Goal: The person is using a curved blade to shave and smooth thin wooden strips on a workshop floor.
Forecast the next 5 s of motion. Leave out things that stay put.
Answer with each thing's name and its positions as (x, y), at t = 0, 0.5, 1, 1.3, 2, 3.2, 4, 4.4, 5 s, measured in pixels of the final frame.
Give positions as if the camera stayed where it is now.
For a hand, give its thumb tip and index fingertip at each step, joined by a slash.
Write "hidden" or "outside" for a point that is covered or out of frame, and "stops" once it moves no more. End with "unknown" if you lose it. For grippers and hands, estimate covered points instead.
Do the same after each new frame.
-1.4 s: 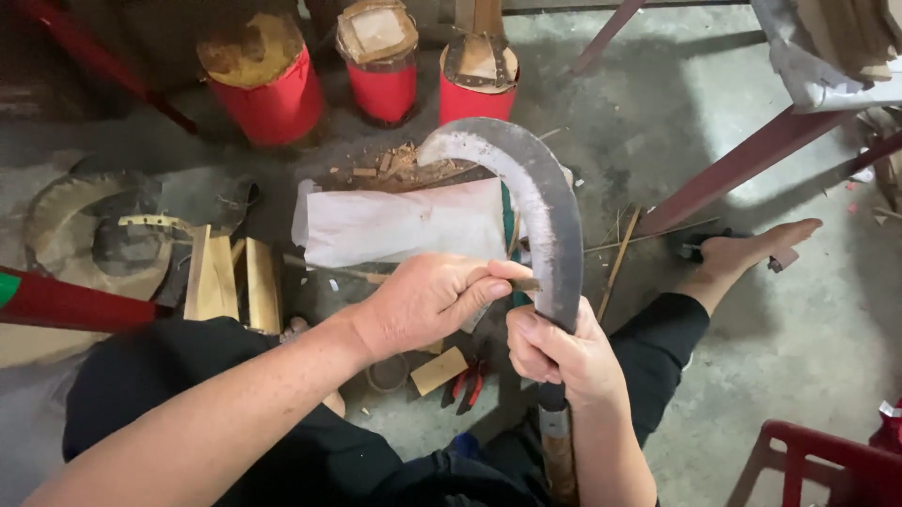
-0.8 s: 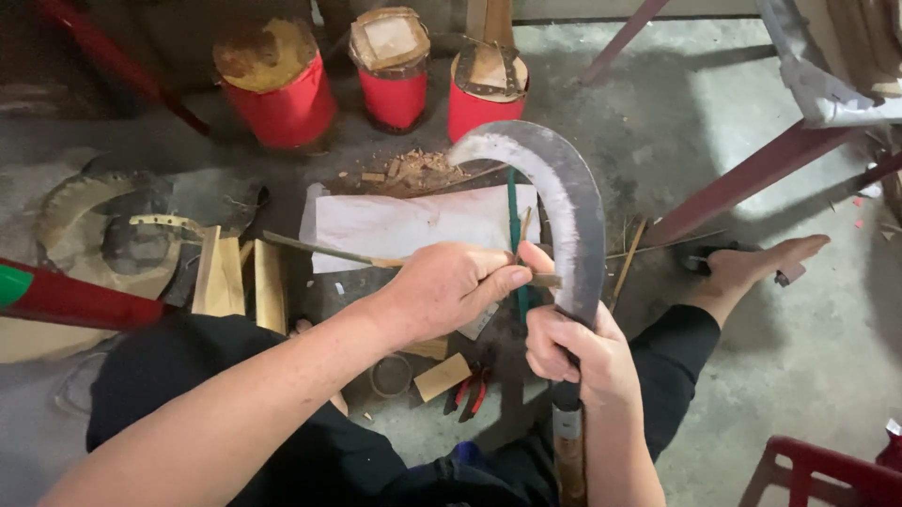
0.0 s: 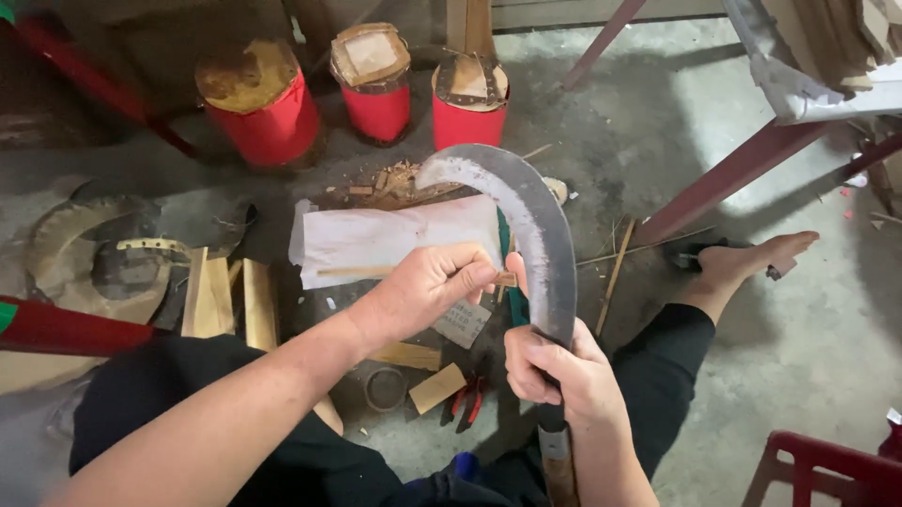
thin wooden strip: (388, 272) (393, 264) (399, 262) (392, 270) (403, 300) (405, 298) (412, 282) (406, 278) (403, 300)
left hand: (489, 270)/(483, 295) (491, 276)/(493, 298) (496, 284)/(487, 301) (497, 283)/(482, 303) (504, 288)/(499, 321) (517, 283)/(501, 314) (515, 291)/(500, 323) (514, 283)/(494, 313) (513, 286)/(499, 321)
right hand: (529, 347)/(511, 265) (527, 349)/(503, 283) (524, 347)/(502, 283) (525, 344)/(506, 305) (536, 340)/(511, 267) (527, 334)/(504, 295) (532, 347)/(507, 279) (525, 341)/(505, 313) (521, 335)/(503, 289)

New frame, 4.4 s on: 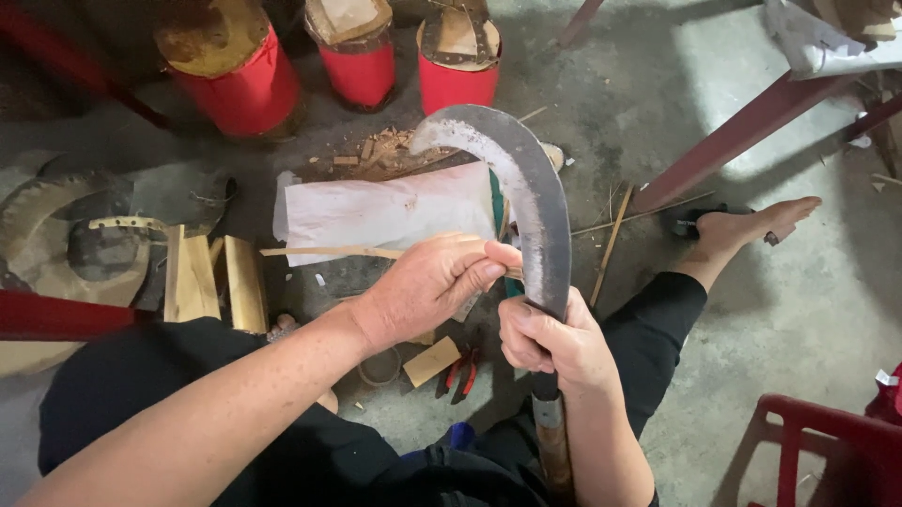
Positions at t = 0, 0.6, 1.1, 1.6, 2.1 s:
thin wooden strip: (390, 253) (388, 277) (396, 283) (397, 255) (453, 263)
left hand: (507, 257)/(487, 289) (506, 259)/(492, 296) (507, 270)/(534, 275) (504, 258)/(519, 277) (506, 275)/(522, 270)
right hand: (520, 316)/(499, 287) (515, 310)/(496, 261) (508, 300)/(511, 335) (529, 319)/(500, 249) (524, 322)/(498, 281)

